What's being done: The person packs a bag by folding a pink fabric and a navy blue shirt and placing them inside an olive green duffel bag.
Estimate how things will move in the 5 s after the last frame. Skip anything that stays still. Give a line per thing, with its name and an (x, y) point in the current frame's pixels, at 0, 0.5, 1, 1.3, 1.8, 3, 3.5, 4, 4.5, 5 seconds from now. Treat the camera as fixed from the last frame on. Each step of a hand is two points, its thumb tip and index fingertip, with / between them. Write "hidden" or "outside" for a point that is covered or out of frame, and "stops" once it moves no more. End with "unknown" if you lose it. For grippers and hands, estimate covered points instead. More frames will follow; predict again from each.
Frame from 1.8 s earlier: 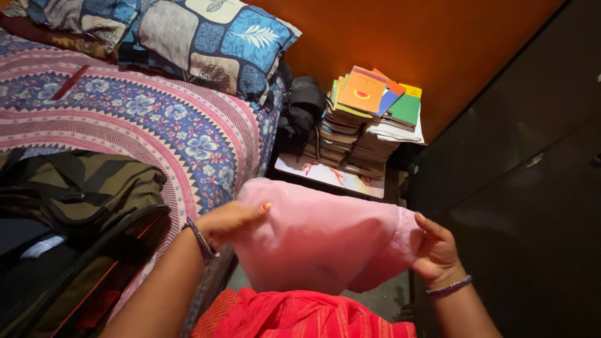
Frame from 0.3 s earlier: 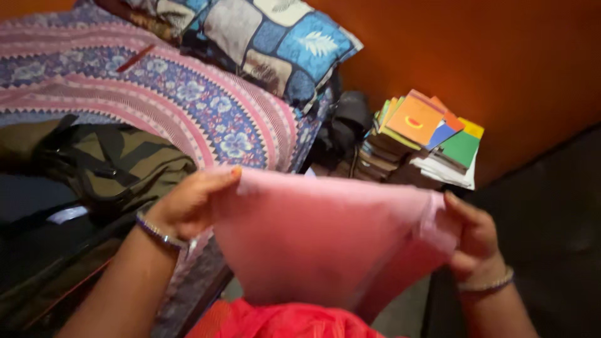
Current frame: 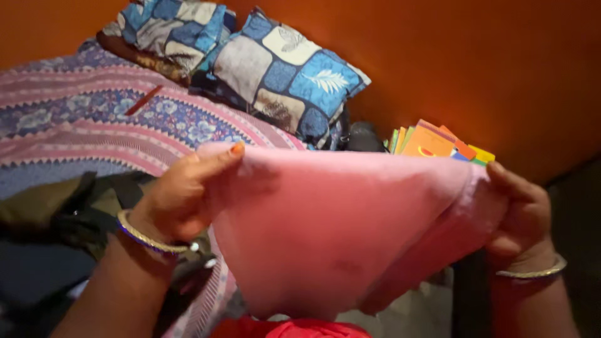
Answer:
pink fabric: (333, 225) (275, 111) outside outside (239, 156) (231, 138) (237, 148) (238, 149) (243, 157) (240, 154)
left hand: (238, 146)/(267, 158) (193, 20)/(214, 28) outside outside (190, 198)/(197, 205) (185, 106)/(181, 111) (203, 122)/(186, 113) (209, 145)/(191, 148) (211, 145)/(214, 161) (211, 144)/(216, 158)
right hand: (494, 163)/(449, 158) (387, 33)/(370, 38) outside outside (309, 184)/(301, 180) (295, 112)/(296, 112) (265, 111)/(274, 108) (255, 139)/(264, 127) (277, 146)/(287, 160) (271, 147)/(294, 147)

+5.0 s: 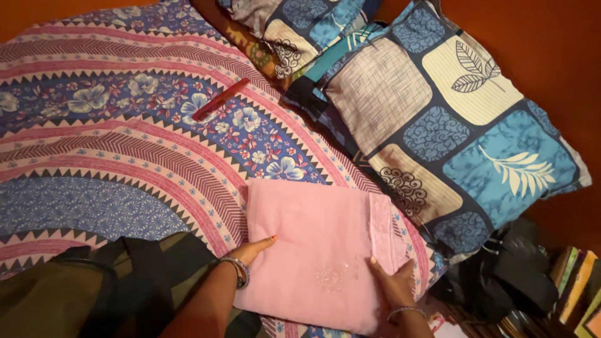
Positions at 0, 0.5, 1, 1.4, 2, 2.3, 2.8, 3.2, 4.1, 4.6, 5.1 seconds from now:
pink fabric: (317, 255) (318, 256) (317, 259) (327, 252) outside outside outside outside outside outside outside
left hand: (277, 235)/(279, 248) (277, 241)/(279, 252) (275, 243)/(279, 252) (268, 237)/(281, 243) outside outside outside outside unknown
right hand: (369, 260)/(404, 260) (367, 252)/(378, 256) (374, 258)/(364, 257) (399, 261)/(380, 246) outside outside outside outside outside outside outside

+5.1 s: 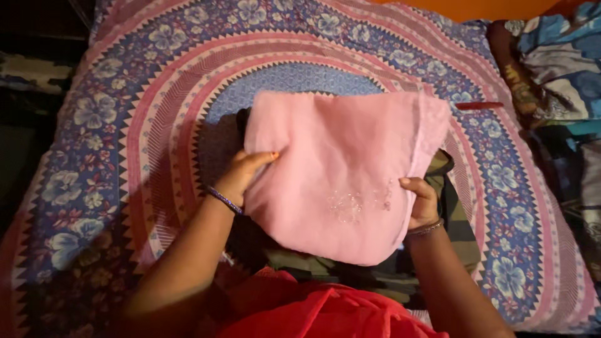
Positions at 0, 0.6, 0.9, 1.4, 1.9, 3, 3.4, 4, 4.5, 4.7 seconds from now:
pink fabric: (340, 171) (325, 182) (342, 181) (339, 187) (333, 183) (341, 168) (343, 166) (343, 177) (338, 178) (339, 169)
olive green duffel bag: (352, 225) (352, 225) (352, 225) (352, 225) (345, 203) (355, 170) (352, 147) (354, 152) (354, 177) (350, 178)
left hand: (272, 158)/(277, 160) (271, 161)/(281, 167) (286, 160)/(291, 159) (291, 193)/(304, 185) (282, 224)/(298, 198) (276, 172)/(259, 168) (293, 133)/(286, 130) (307, 138)/(288, 140) (304, 174)/(289, 165) (336, 204)/(346, 172)
right hand: (405, 186)/(382, 169) (391, 186)/(379, 183) (396, 192)/(391, 183) (373, 199)/(411, 175) (305, 227)/(301, 186) (311, 162)/(302, 154) (281, 165)/(292, 133) (304, 141)/(312, 128) (349, 150)/(352, 136) (395, 192)/(399, 180)

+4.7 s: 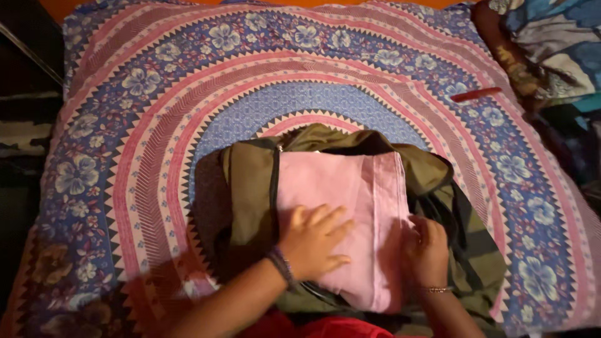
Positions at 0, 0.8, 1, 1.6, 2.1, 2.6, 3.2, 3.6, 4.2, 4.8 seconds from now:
pink fabric: (343, 225) (339, 227) (336, 223) (341, 228) (341, 228) (335, 223) (344, 216) (331, 231) (329, 218) (316, 217)
olive green duffel bag: (357, 230) (351, 238) (353, 240) (352, 243) (354, 234) (355, 225) (350, 219) (347, 224) (318, 214) (318, 214)
left hand: (347, 263)/(351, 225) (366, 307)/(386, 268) (365, 298)/(388, 263) outside/(361, 310) (353, 335)/(340, 313) (352, 186)/(349, 183) (368, 141)/(369, 137) (361, 158)/(362, 151) (379, 230)/(372, 192) (402, 326)/(409, 281)
right hand: (409, 231)/(410, 217) (382, 337)/(382, 325) outside/(379, 337) outside/(392, 326) (390, 272)/(391, 254) (362, 202)/(378, 180) (345, 193)/(367, 174) (354, 187)/(369, 185) (390, 171)/(394, 180) (393, 335)/(408, 311)

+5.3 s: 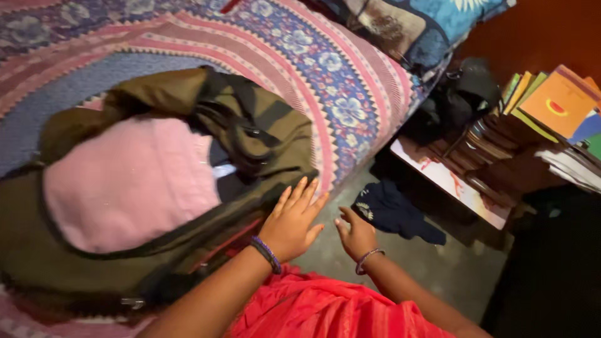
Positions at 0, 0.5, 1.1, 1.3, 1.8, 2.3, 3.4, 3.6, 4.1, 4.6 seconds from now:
navy blue shirt: (394, 212) (394, 212) (394, 212) (384, 181) (364, 201) (366, 249) (428, 162) (411, 148) (341, 26) (324, 70)
left hand: (322, 227)/(326, 192) (397, 213)/(399, 184) (368, 194)/(365, 179) (363, 191)/(360, 176) (368, 204)/(361, 186) (350, 226)/(345, 215) (441, 184)/(427, 171) (410, 125)/(402, 122) outside (333, 72)/(284, 26)
right hand: (336, 222)/(342, 207) (407, 228)/(416, 217) (383, 202)/(404, 195) (378, 185)/(403, 175) (386, 197)/(390, 198) (418, 215)/(420, 218) outside outside/(594, 44) outside outside

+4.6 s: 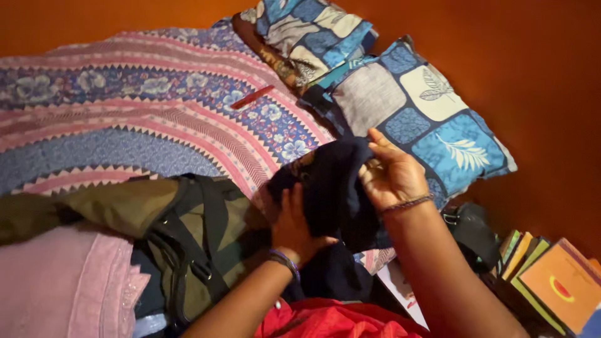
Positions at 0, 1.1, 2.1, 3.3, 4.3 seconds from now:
navy blue shirt: (329, 202) (363, 188) (364, 199) outside outside
left hand: (333, 240)/(292, 183) (360, 182)/(341, 147) (330, 134)/(316, 144) outside (502, 313)/(505, 293)
right hand: (375, 143)/(374, 129) (376, 173)/(374, 153) (428, 181)/(438, 154) outside outside

